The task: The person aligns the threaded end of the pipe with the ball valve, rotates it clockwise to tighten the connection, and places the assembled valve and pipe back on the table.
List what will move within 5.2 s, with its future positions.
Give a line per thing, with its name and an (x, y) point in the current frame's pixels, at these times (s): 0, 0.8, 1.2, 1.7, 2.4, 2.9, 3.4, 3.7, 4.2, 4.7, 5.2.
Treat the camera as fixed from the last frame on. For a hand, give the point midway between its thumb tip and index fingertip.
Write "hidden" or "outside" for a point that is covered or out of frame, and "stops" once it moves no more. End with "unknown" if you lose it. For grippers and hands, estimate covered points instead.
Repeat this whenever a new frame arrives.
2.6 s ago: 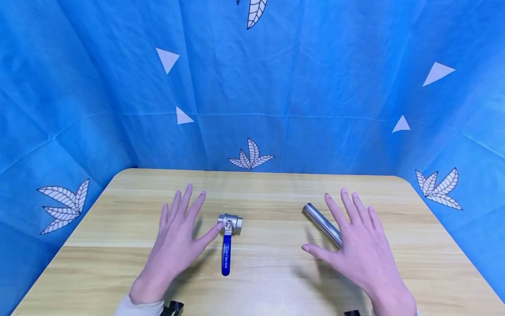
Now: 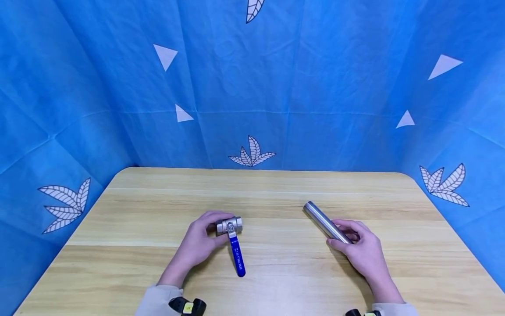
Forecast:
ball valve with blue handle: (232, 233) (233, 233) (232, 232) (227, 225) (224, 222) (226, 222) (227, 222) (228, 222) (235, 224) (240, 227) (239, 229)
threaded steel pipe: (327, 224) (327, 224) (329, 225) (329, 226) (329, 225) (321, 220) (307, 216) (300, 220) (292, 223) (289, 225) (287, 225)
left hand: (227, 227) (230, 226) (229, 225) (224, 221) (221, 218) (220, 218) (222, 217) (221, 217) (231, 219) (236, 221) (235, 222)
right hand: (327, 231) (328, 234) (330, 234) (334, 242) (337, 233) (334, 226) (323, 221) (317, 221) (308, 222) (305, 224) (302, 225)

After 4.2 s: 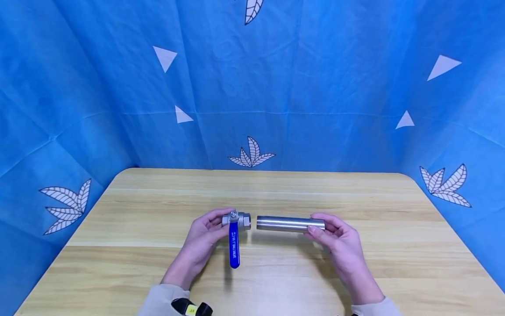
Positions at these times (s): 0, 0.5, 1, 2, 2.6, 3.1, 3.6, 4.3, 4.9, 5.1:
left hand: (231, 220) (236, 222) (235, 223) (236, 225) (237, 229) (236, 225) (234, 227) stops
right hand: (307, 223) (303, 225) (301, 226) (301, 225) (300, 225) (299, 221) (296, 229) (297, 228) (296, 231) (297, 233)

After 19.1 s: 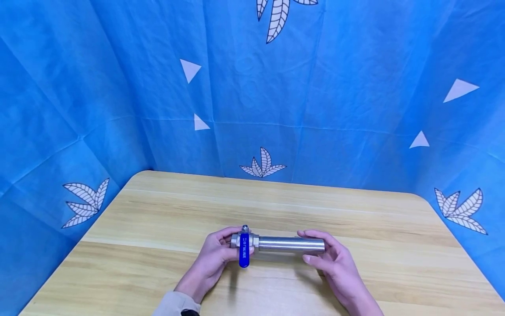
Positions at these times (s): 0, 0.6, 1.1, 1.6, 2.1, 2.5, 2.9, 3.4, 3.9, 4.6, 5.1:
right hand: (302, 246) (305, 248) (305, 246) (303, 250) (305, 249) (303, 247) (298, 252) (298, 255) (299, 252) (299, 257) (299, 251)

